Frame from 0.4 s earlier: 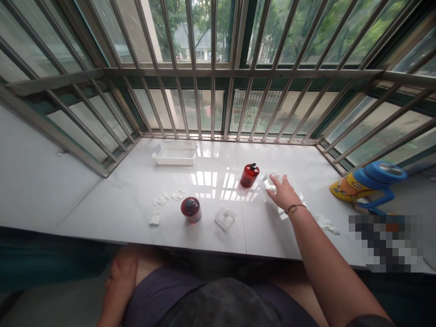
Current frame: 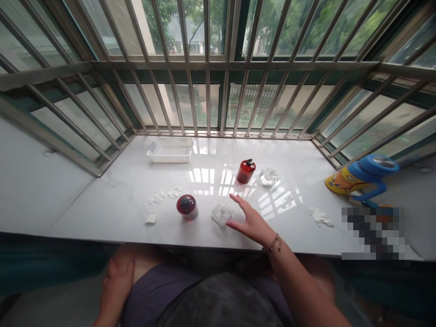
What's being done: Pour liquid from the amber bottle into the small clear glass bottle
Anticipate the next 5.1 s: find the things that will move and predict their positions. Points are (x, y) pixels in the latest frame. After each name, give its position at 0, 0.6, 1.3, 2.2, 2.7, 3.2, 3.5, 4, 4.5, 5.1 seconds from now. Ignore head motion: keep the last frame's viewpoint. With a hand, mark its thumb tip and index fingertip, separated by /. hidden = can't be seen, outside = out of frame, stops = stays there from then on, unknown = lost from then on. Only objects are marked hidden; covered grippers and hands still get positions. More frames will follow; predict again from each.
small square clear glass bottle: (221, 214) (234, 224) (234, 230) (229, 231) (229, 231) (229, 231) (228, 230) (227, 231) (227, 231) (229, 228)
small clear bottle stopper: (222, 211) (235, 219) (234, 227) (231, 228) (231, 227) (231, 228) (238, 230) (244, 222) (240, 231) (305, 218)
right hand: (228, 222)/(231, 196) (234, 221)/(238, 209) (227, 228)/(233, 222) (242, 227)/(241, 221) (242, 228)/(241, 222) (244, 230)/(239, 223) (230, 232)/(232, 222) (244, 224)/(246, 216) (239, 233)/(240, 223) (306, 217)/(304, 209)

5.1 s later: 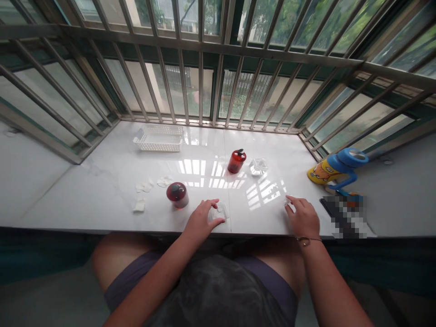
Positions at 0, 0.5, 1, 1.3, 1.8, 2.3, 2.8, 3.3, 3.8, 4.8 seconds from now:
large amber bottle with white label: (178, 194) (178, 194) (176, 194) (180, 206) (209, 253) (212, 252) (210, 251) (210, 249) (212, 249) (203, 244)
black bottle cap: (175, 190) (175, 190) (175, 189) (179, 200) (214, 245) (218, 243) (216, 243) (217, 240) (220, 241) (279, 209)
left hand: (221, 220)/(217, 208) (207, 219)/(204, 207) (188, 198)/(173, 185) (193, 210)/(179, 196) (214, 264)/(215, 240) (212, 260)/(215, 237) (212, 260)/(214, 236) (210, 257)/(212, 234) (210, 257)/(214, 235) (207, 252)/(203, 227)
right hand: (288, 203)/(287, 196) (298, 206)/(295, 199) (273, 210)/(269, 205) (240, 227)/(234, 222) (205, 249)/(214, 248) (210, 244)/(222, 250) (210, 253)/(219, 248) (216, 253)/(215, 244) (216, 257)/(219, 246) (276, 212)/(277, 203)

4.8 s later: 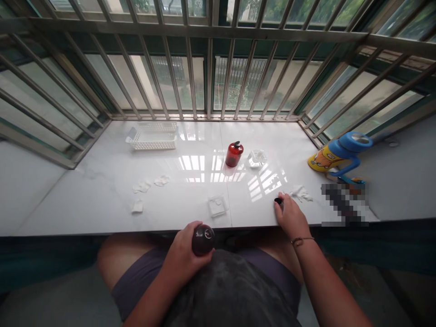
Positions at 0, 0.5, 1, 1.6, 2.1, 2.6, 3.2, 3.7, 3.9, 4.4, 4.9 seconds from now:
large amber bottle with white label: (202, 241) (214, 239) (229, 241) (229, 235) (237, 231) (256, 219) (254, 216) (247, 217) (249, 217) (253, 216) (255, 217)
small square clear glass bottle: (217, 206) (217, 206) (217, 206) (217, 206) (217, 206) (217, 206) (215, 214) (216, 218) (216, 219) stops
left hand: (208, 249)/(202, 224) (220, 252)/(213, 222) (244, 262)/(228, 217) (239, 253)/(230, 217) (214, 232)/(217, 218) (220, 219)/(208, 193) (216, 223)/(211, 202) (218, 226)/(213, 205) (219, 227)/(214, 206) (221, 232)/(213, 207) (222, 233)/(214, 209)
right hand: (276, 203)/(277, 194) (255, 212)/(251, 209) (238, 219)/(218, 224) (234, 219)/(216, 219) (242, 217)/(223, 223) (258, 208)/(245, 210) (266, 206)/(257, 206) (262, 206)/(256, 206) (262, 206)/(258, 205) (263, 209)/(263, 203) (263, 209)/(264, 203)

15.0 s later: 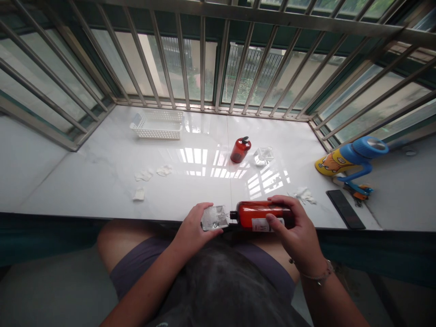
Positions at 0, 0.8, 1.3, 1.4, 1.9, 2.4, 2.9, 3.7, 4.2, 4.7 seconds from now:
large amber bottle with white label: (261, 216) (260, 216) (260, 216) (260, 216) (259, 216) (258, 216) (257, 216) (254, 216) stops
right hand: (267, 214)/(272, 202) (267, 213)/(270, 202) (266, 214)/(270, 202) (266, 214)/(270, 202) (264, 214)/(269, 202) (264, 214)/(268, 202) (261, 214)/(266, 201) (257, 214)/(262, 200) (255, 215)/(260, 200) (254, 215)/(259, 200)

